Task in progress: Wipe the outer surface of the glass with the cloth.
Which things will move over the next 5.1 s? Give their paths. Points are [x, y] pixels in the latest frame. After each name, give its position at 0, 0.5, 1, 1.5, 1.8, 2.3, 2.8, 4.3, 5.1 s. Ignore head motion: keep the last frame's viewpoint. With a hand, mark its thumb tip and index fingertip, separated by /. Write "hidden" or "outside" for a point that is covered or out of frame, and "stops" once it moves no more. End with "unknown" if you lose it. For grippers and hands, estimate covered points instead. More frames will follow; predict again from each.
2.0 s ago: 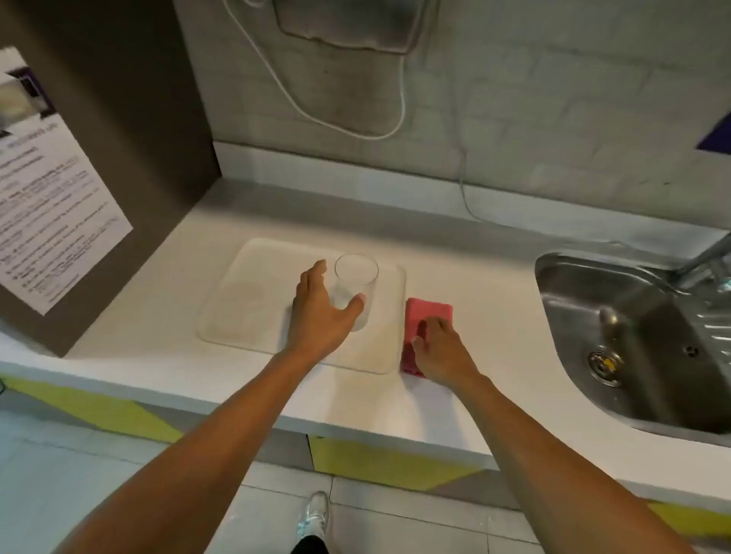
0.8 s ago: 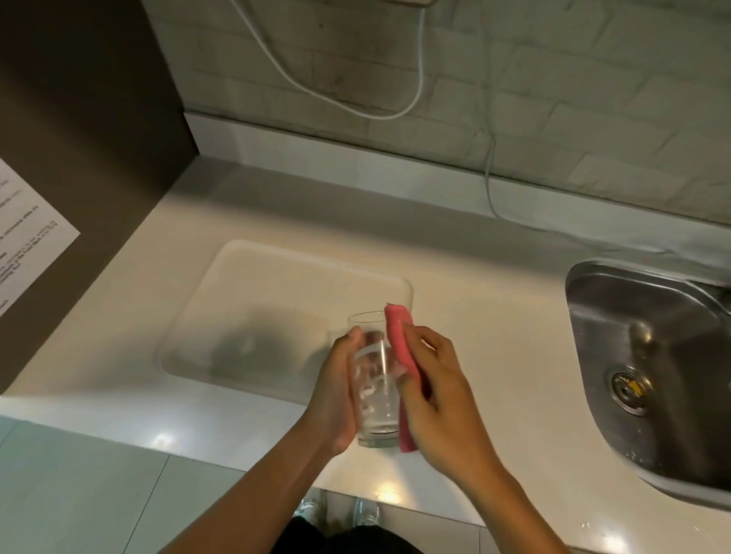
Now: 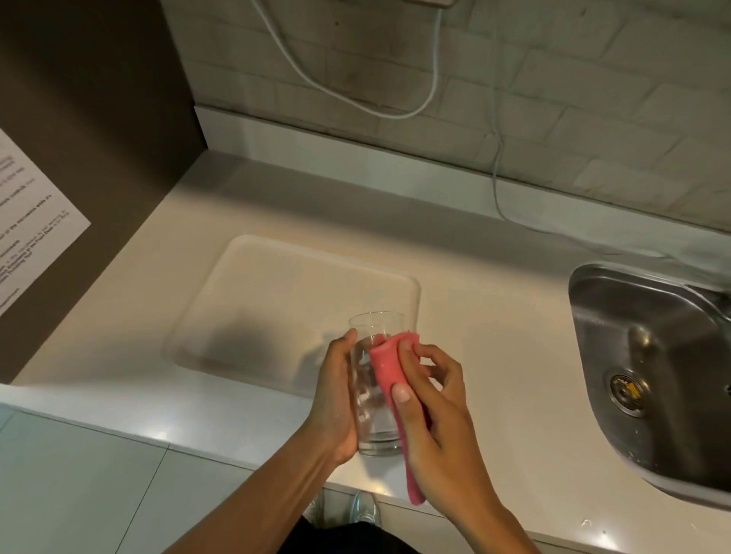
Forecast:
clear drinking glass: [376, 384] [385, 387] [364, 387] [378, 413] [385, 405] [365, 393] [371, 399] [363, 388] [380, 397]
pink cloth: [396, 391] [406, 360] [385, 403] [396, 369] [408, 359] [390, 426] [393, 397] [386, 406] [399, 397]
left hand: [352, 332]/[387, 338] [361, 332]/[396, 341] [337, 336]/[377, 345] [354, 357]/[394, 365] [360, 350]/[402, 362] [335, 343]/[379, 355] [345, 349]/[386, 362] [335, 340]/[379, 356] [369, 333]/[398, 349]
right hand: [398, 384]/[395, 344] [410, 341]/[412, 303] [385, 389]/[388, 342] [402, 373]/[404, 326] [417, 360]/[417, 318] [395, 434]/[392, 376] [401, 405]/[395, 358] [382, 434]/[380, 378] [409, 401]/[409, 349]

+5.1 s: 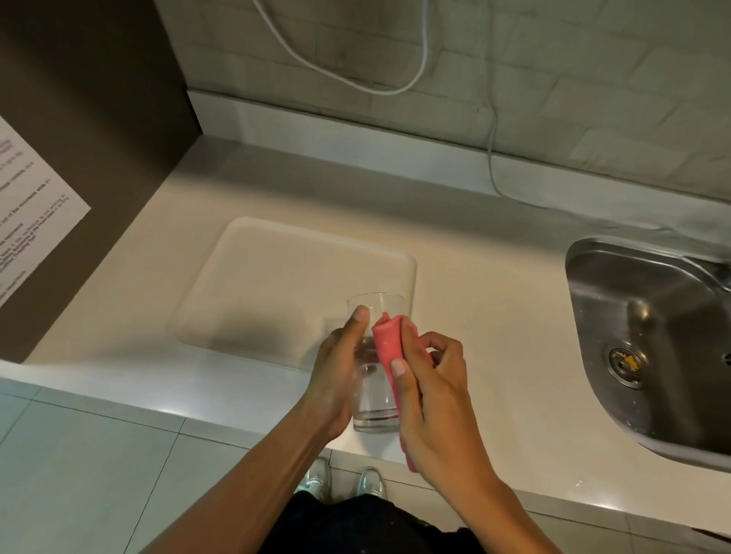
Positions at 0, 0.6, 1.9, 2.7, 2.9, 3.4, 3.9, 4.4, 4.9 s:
clear drinking glass: [376, 364] [382, 374] [378, 373] [354, 340] [357, 353] [361, 359] [369, 357] [361, 344] [359, 354]
pink cloth: [392, 360] [394, 325] [393, 341] [364, 383] [367, 362] [372, 367] [376, 333] [390, 383] [362, 341]
left hand: [362, 303]/[392, 319] [358, 310]/[396, 332] [343, 308]/[384, 329] [321, 292]/[362, 322] [325, 297]/[374, 328] [326, 300]/[385, 323] [332, 300]/[388, 325] [325, 290]/[371, 319] [322, 300]/[383, 320]
right hand: [401, 362]/[401, 315] [402, 333]/[401, 290] [394, 328]/[394, 291] [366, 400]/[359, 352] [370, 370]/[367, 326] [375, 363]/[370, 318] [380, 341]/[377, 299] [391, 368]/[388, 325] [372, 352]/[362, 311]

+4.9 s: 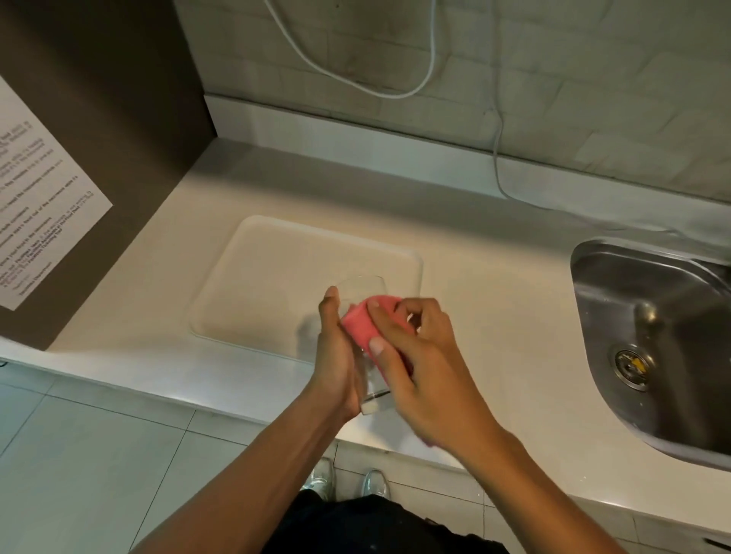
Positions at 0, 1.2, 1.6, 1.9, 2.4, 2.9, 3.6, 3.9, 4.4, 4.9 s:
clear drinking glass: [367, 345] [377, 358] [380, 368] [377, 361] [379, 380] [362, 359] [381, 369] [381, 372] [380, 373] [366, 344]
pink cloth: [370, 329] [395, 361] [402, 362] [401, 375] [396, 363] [380, 408] [413, 390] [388, 373] [388, 329] [397, 384]
left hand: [332, 292]/[390, 313] [343, 290]/[391, 318] [347, 301]/[399, 325] [340, 297]/[392, 322] [343, 314]/[397, 336] [326, 302]/[375, 338] [344, 302]/[395, 336] [345, 302]/[410, 335] [348, 304]/[407, 324] [330, 287]/[376, 321]
right hand: [379, 339]/[371, 300] [399, 354]/[395, 309] [402, 332]/[400, 295] [399, 343]/[396, 304] [399, 330]/[396, 293] [388, 408]/[382, 357] [416, 364]/[404, 326] [391, 388]/[388, 336] [391, 344]/[389, 299] [406, 379]/[391, 343]

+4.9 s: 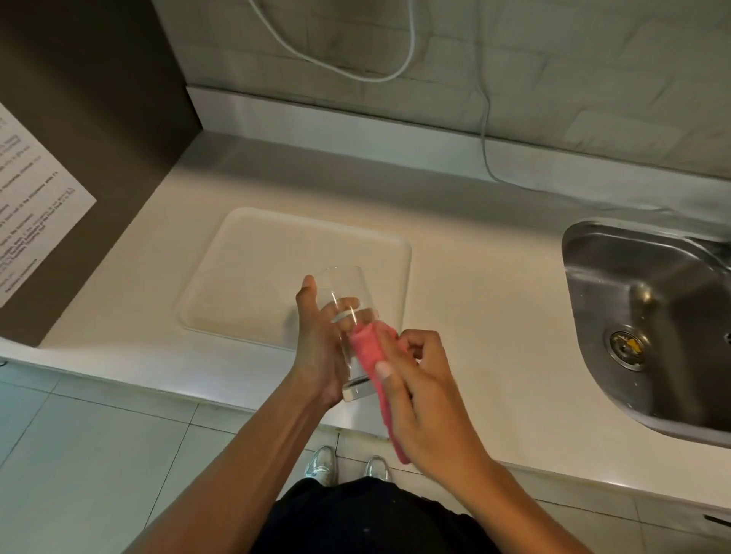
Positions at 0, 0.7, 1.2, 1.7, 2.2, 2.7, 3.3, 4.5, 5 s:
clear drinking glass: [349, 330] [365, 327] [367, 340] [369, 351] [361, 342] [375, 348] [358, 349] [345, 338] [358, 369]
pink cloth: [377, 368] [379, 335] [369, 332] [370, 297] [379, 342] [381, 306] [379, 358] [354, 378] [377, 372]
left hand: [311, 274]/[359, 307] [344, 278]/[384, 307] [345, 279]/[399, 309] [344, 291]/[388, 308] [326, 284]/[383, 308] [335, 293]/[385, 316] [320, 291]/[382, 319] [304, 291]/[378, 330] [313, 308]/[386, 336]
right hand: [385, 362]/[372, 327] [382, 344]/[387, 296] [371, 347]/[368, 298] [375, 303]/[372, 267] [381, 320]/[376, 280] [387, 293]/[387, 259] [384, 330]/[379, 297] [361, 385]/[353, 337] [376, 338]/[364, 316]

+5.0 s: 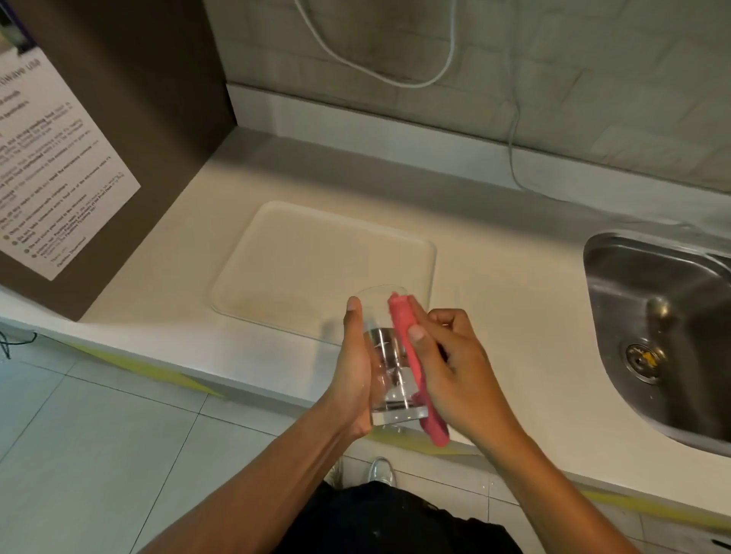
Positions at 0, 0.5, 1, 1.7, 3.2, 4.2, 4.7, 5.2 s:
clear drinking glass: [391, 358] [404, 352] [387, 343] [400, 347] [387, 331] [391, 312] [374, 305] [385, 314]
pink cloth: [413, 360] [431, 342] [406, 356] [413, 321] [412, 345] [399, 304] [405, 340] [408, 307]
left hand: [350, 297]/[418, 329] [363, 294]/[398, 331] [362, 288]/[404, 312] [375, 291]/[413, 317] [360, 282]/[403, 308] [364, 269]/[424, 300] [342, 260]/[395, 292] [388, 277]/[416, 296]
right hand: [415, 326]/[401, 306] [439, 307]/[434, 283] [410, 340]/[414, 297] [420, 304]/[420, 267] [417, 324]/[411, 287] [411, 309]/[402, 272] [412, 311]/[402, 281] [415, 278]/[410, 250]

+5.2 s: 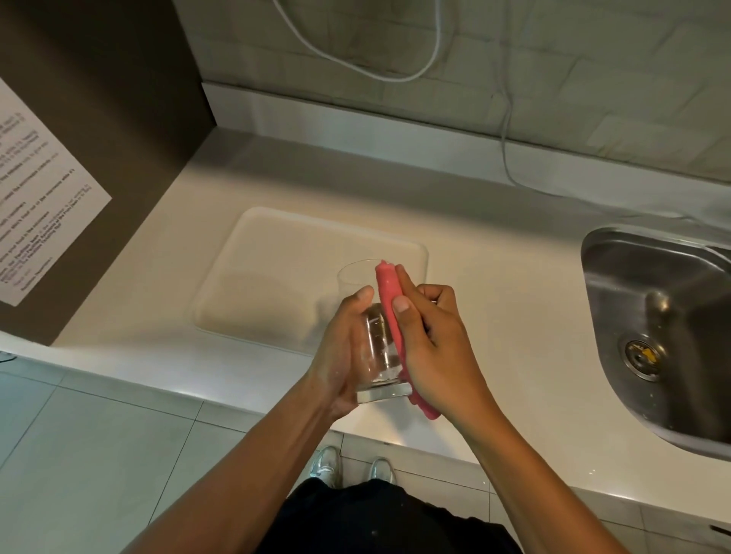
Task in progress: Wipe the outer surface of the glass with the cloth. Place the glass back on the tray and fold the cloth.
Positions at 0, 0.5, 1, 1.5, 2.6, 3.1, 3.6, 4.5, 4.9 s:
clear drinking glass: [373, 331] [386, 330] [386, 338] [366, 324] [364, 332] [372, 337] [381, 342] [365, 275] [362, 275]
pink cloth: [396, 326] [410, 314] [397, 313] [389, 341] [378, 321] [369, 317] [416, 344] [495, 294] [483, 305]
left hand: [375, 293]/[407, 309] [364, 287]/[394, 308] [375, 281]/[406, 305] [357, 282]/[405, 310] [366, 284]/[399, 300] unknown
right hand: [403, 295]/[397, 263] [418, 275]/[407, 258] [406, 291]/[395, 262] [402, 361]/[407, 300] [390, 334]/[384, 282] [386, 315]/[361, 279] [394, 303]/[381, 277] [510, 275]/[460, 247] [502, 293]/[447, 262]

